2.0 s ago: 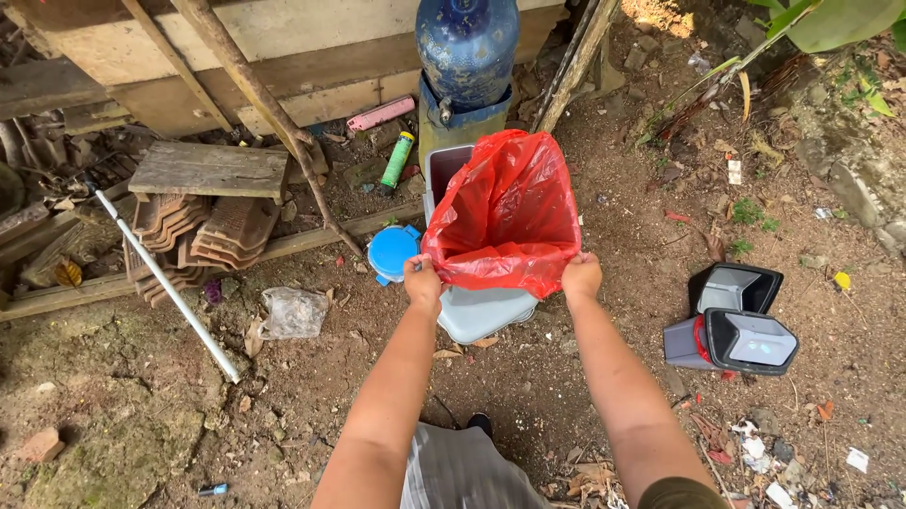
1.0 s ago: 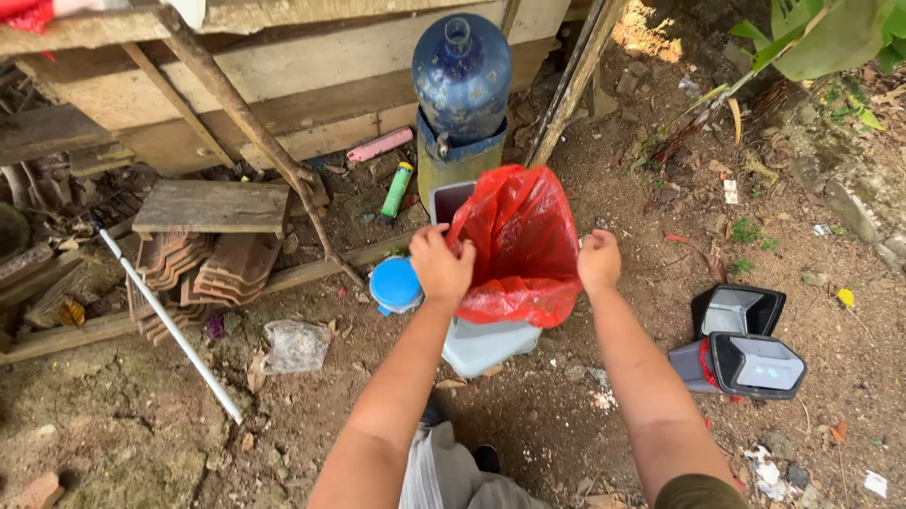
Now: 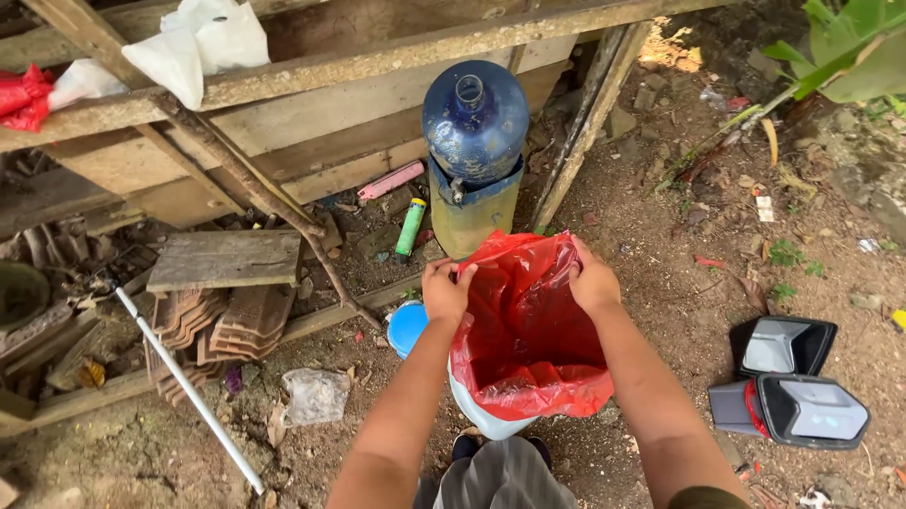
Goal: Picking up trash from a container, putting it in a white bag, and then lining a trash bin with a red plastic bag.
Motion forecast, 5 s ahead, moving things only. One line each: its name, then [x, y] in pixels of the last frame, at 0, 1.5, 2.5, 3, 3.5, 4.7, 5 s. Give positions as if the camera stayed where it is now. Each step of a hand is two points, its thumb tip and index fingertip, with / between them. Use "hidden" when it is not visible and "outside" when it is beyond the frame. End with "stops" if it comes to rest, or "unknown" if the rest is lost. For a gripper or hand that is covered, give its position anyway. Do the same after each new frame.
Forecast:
red plastic bag: [529, 325] [535, 319] [525, 336] [521, 347] [524, 362] [519, 339] [520, 325]
left hand: [475, 267]/[461, 274] [483, 268]/[473, 243] [490, 317]/[489, 311] [492, 340]/[477, 311] [511, 350]/[489, 327] [478, 310]/[477, 302] [460, 319]/[459, 282]
right hand: [570, 265]/[573, 233] [578, 262]/[570, 223] [512, 332]/[504, 325] [518, 346]/[508, 314] [524, 351]/[503, 328] [511, 350]/[496, 333] [478, 366]/[484, 357]

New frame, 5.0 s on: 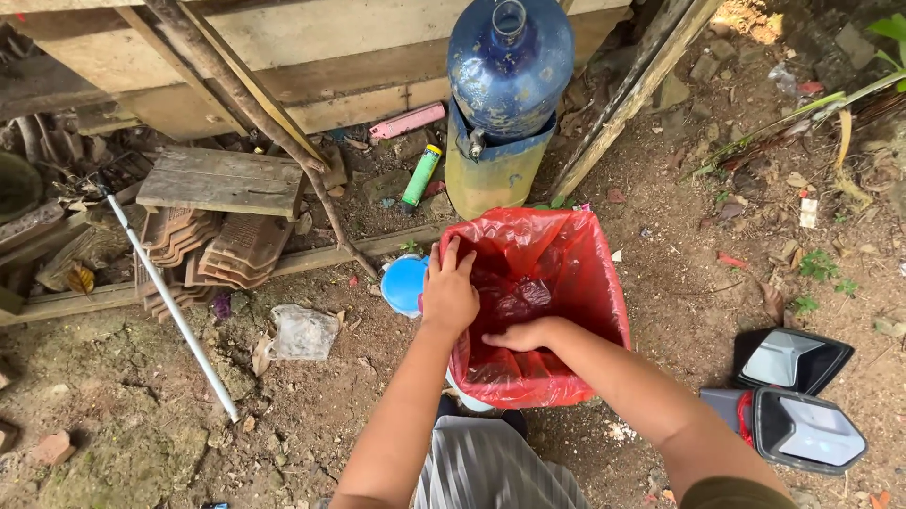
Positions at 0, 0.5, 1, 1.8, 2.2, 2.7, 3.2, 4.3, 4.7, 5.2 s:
red plastic bag: [532, 305] [531, 309] [532, 309] [532, 305] [536, 314] [532, 311] [535, 315] [585, 316] [596, 338] [594, 337]
left hand: [469, 291]/[473, 251] [467, 293]/[468, 243] [470, 288]/[469, 239] [496, 282]/[478, 240] [491, 282]/[478, 250] [491, 282]/[478, 253] [512, 264]/[512, 231] [529, 263]/[513, 215] [518, 279]/[520, 229] [529, 272]/[521, 219]
right hand: [481, 341]/[489, 332] [496, 319]/[494, 299] [503, 333]/[490, 302] [516, 334]/[513, 334] [505, 343]/[499, 333] [497, 342]/[483, 338] [556, 256]/[554, 231] [578, 280]/[561, 260] [554, 306]/[538, 284] [548, 311]/[535, 299]

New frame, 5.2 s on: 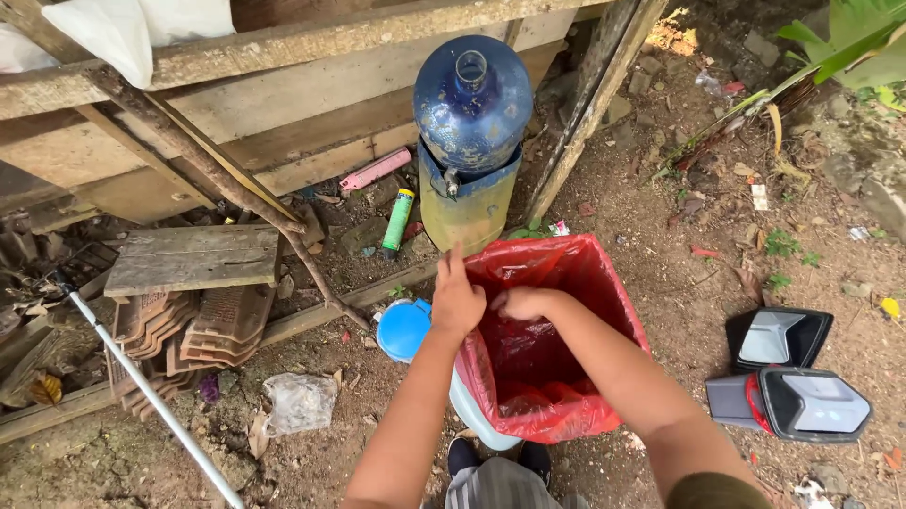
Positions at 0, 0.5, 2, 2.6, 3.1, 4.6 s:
red plastic bag: [546, 339] [556, 333] [547, 329] [524, 323] [522, 316] [552, 312]
left hand: [474, 291]/[458, 243] [473, 311]/[452, 251] [464, 304]/[445, 250] [521, 332]/[506, 292] [517, 381]/[514, 344] [485, 351]/[490, 342]
right hand: [504, 323]/[492, 314] [479, 341]/[478, 341] [527, 378]/[527, 372] [544, 333]/[536, 322] [571, 394]/[562, 359] [529, 389]/[529, 383]

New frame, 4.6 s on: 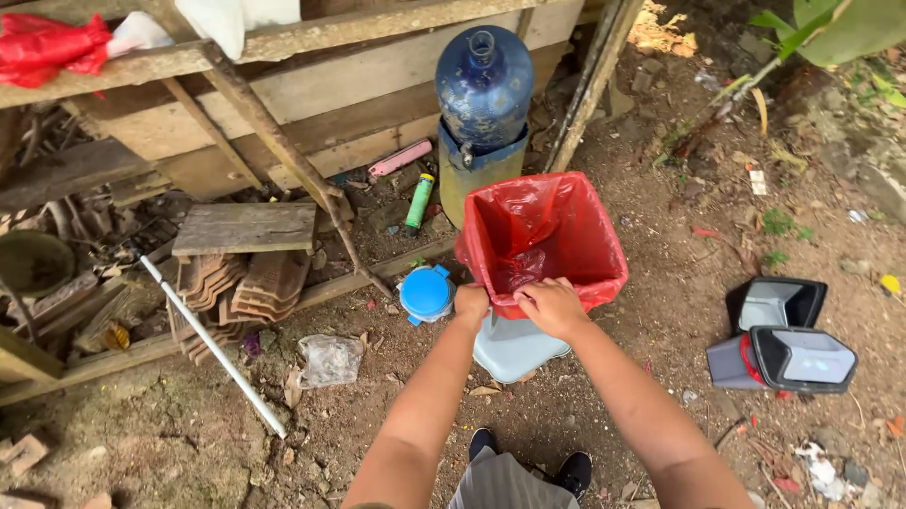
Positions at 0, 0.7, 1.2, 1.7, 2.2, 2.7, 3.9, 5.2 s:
red plastic bag: [541, 245] [528, 238] [521, 261] [525, 280] [532, 284] [538, 278] [528, 264] [537, 249]
left hand: [484, 288]/[489, 283] [482, 262]/[447, 236] [481, 217]/[464, 180] [488, 211]/[490, 205] [459, 239]/[440, 217] [469, 283]/[439, 249] [475, 310]/[441, 276] [499, 289]/[462, 260]
right hand: [518, 298]/[519, 297] [586, 258]/[614, 242] [528, 210]/[535, 175] [525, 213]/[528, 205] [560, 218]/[547, 195] [521, 266]/[495, 236] [491, 322]/[488, 327] [554, 262]/[546, 263]

